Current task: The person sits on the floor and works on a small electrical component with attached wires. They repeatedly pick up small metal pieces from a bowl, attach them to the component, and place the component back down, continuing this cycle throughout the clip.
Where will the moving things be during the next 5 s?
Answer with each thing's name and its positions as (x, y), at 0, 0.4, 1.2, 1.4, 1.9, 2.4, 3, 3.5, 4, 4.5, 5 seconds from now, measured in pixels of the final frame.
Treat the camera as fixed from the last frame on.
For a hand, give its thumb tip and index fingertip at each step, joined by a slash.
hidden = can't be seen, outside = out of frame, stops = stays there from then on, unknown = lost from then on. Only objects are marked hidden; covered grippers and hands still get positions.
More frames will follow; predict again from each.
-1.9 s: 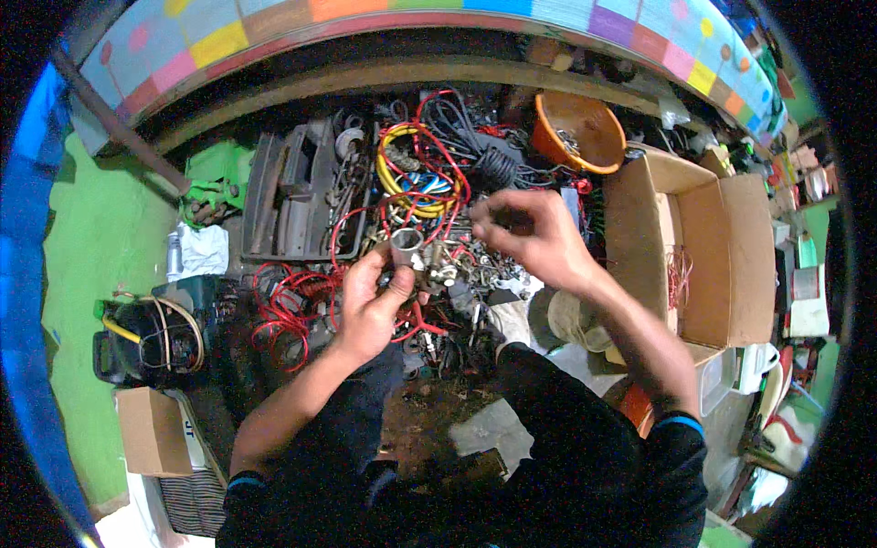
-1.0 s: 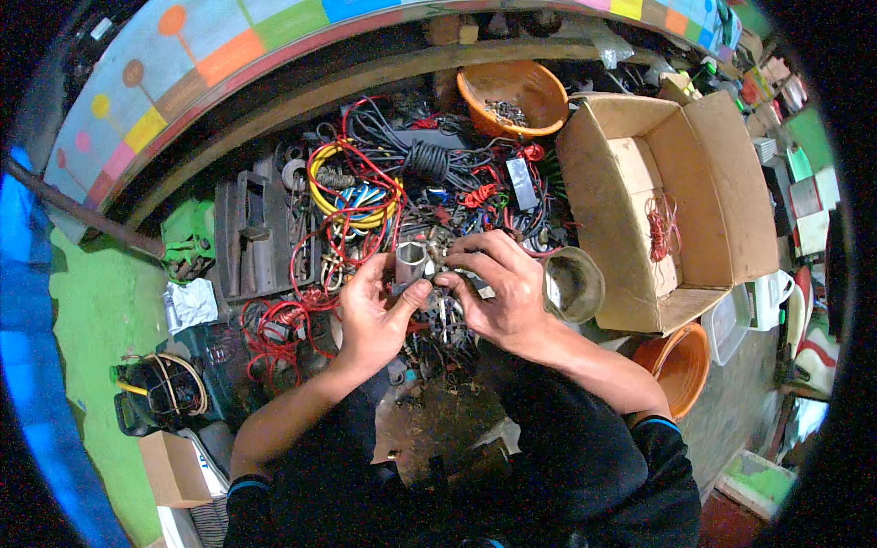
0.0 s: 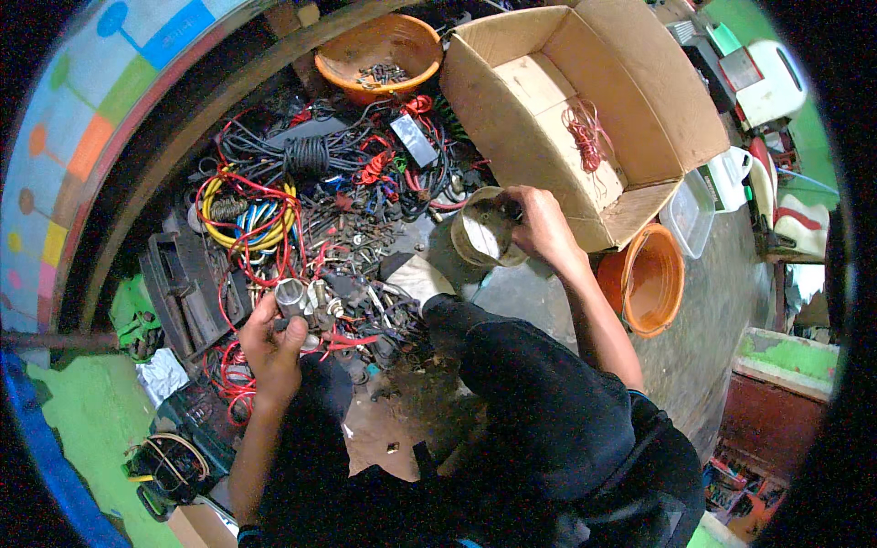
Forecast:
bunch of metal sockets and spark plugs with red T-handle: (296, 301) (307, 297) (316, 298) (318, 292) (305, 297) (296, 289) (307, 303) (338, 296) (288, 294) (280, 292) (303, 291)
left hand: (300, 317)/(289, 288) (315, 310)/(304, 282) (313, 312)/(320, 289) (316, 302)/(322, 286) (304, 310)/(309, 291) (293, 300)/(308, 286) (296, 317)/(304, 286) (335, 313)/(316, 283) (291, 306)/(284, 280) (279, 301)/(285, 281) (291, 299)/(301, 294)
right hand: (522, 225)/(504, 199) (465, 189)/(460, 177) (350, 305)/(322, 289) (377, 289)/(337, 269) (442, 225)/(436, 212) (411, 136)/(413, 115) (335, 300)/(325, 281) (358, 275)/(353, 267) (439, 229)/(440, 220) (396, 106)/(400, 94) (328, 318)/(299, 278)

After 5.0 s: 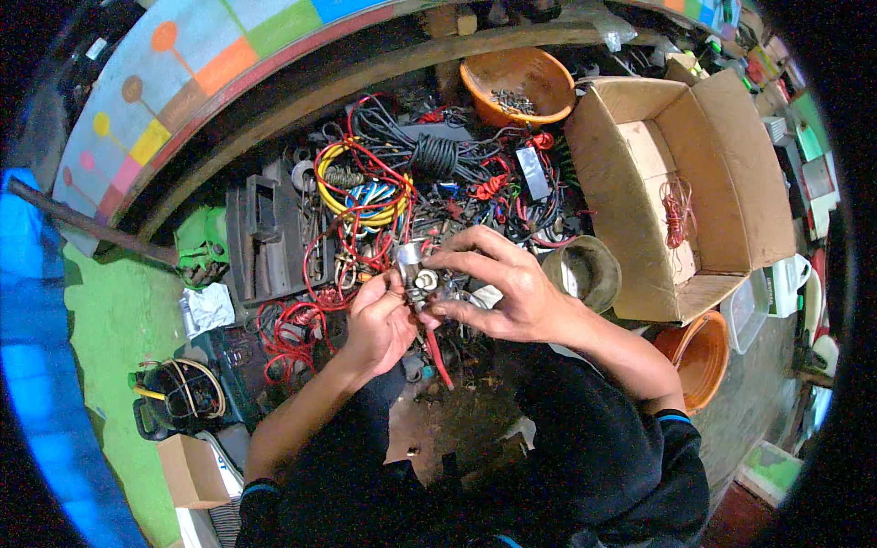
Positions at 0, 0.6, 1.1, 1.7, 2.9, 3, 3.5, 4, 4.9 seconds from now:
bunch of metal sockets and spark plugs with red T-handle: (417, 275) (429, 280) (437, 278) (400, 276) (401, 273) (404, 272) (426, 278) (418, 293) (403, 280)
small silver metal fitting: hidden hidden (464, 283) (552, 211) hidden hidden hidden hidden hidden
left hand: (402, 279)/(415, 278) (410, 278)/(434, 268) (426, 282)/(445, 269) (387, 281)/(410, 273) (389, 276)/(407, 265) (393, 277)/(412, 263) (421, 275)/(439, 273) (419, 291)/(426, 291) (383, 276)/(422, 279)
right hand: (447, 307)/(437, 261) (458, 304)/(456, 289) (471, 296)/(470, 283) (567, 207)/(554, 180) (462, 293)/(453, 255) (450, 302)/(436, 265) (473, 293)/(454, 273) (560, 203)/(560, 191) (563, 116)/(570, 100)

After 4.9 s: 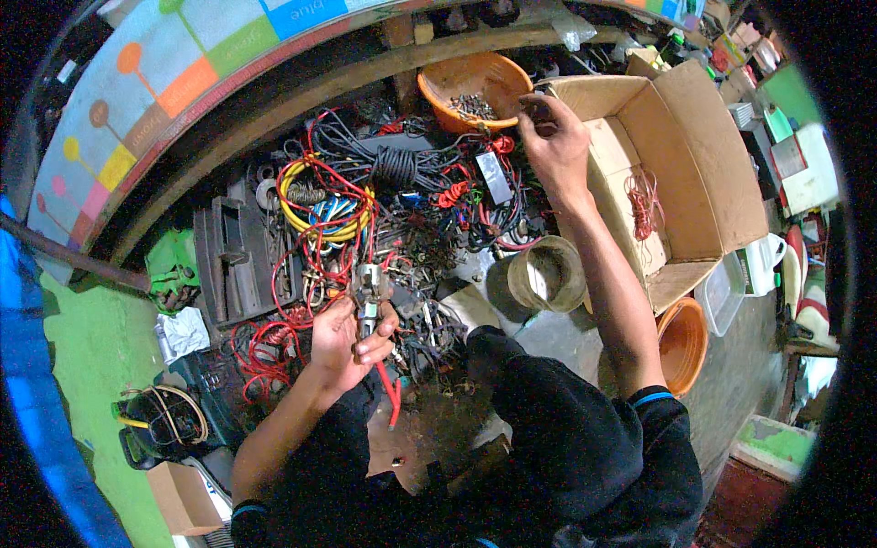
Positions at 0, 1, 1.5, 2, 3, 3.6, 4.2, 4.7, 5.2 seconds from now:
bunch of metal sockets and spark plugs with red T-handle: (369, 293) (348, 299) (350, 296) (359, 289) (386, 281) (398, 291) (374, 299) (383, 298) (404, 293)
left hand: (348, 291)/(387, 291) (331, 294)/(359, 296) (331, 292)/(360, 290) (339, 280)/(369, 287) (363, 274)/(407, 291) (377, 284)/(413, 298) (358, 290)/(396, 297) (366, 288)/(396, 290) (410, 320)/(396, 284)
right hand: (521, 119)/(529, 102) (482, 141)/(496, 139) (486, 152)/(502, 146) (482, 128)/(486, 117) (430, 294)/(412, 266) (461, 270)/(437, 254) (483, 271)/(476, 261) (500, 154)/(504, 134) (446, 299)/(428, 266)

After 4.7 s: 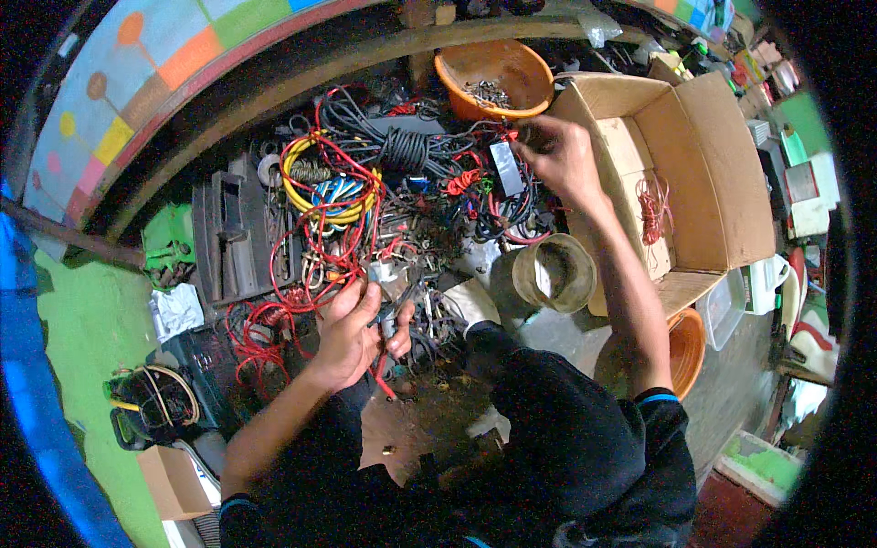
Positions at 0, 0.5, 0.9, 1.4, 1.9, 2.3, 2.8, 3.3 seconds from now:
bunch of metal sockets and spark plugs with red T-handle: (386, 290) (408, 286) (401, 293) (392, 286) (384, 292) (387, 292) (345, 280) (369, 288)
small dark metal piece: hidden hidden hidden hidden (404, 292) (400, 295) (442, 281) (474, 263)
left hand: (370, 280)/(400, 283) (413, 315)/(401, 276) (408, 315)/(397, 271) (379, 287)/(394, 267) (369, 275)/(390, 270) (375, 278)/(394, 269) (331, 263)/(349, 261) (342, 268)/(381, 277)
right hand: (517, 146)/(522, 126) (452, 297)/(437, 261) (424, 323)/(420, 275) (429, 297)/(430, 284) (431, 298)/(435, 286) (418, 302)/(410, 267) (456, 286)/(467, 278) (465, 272)/(480, 261)

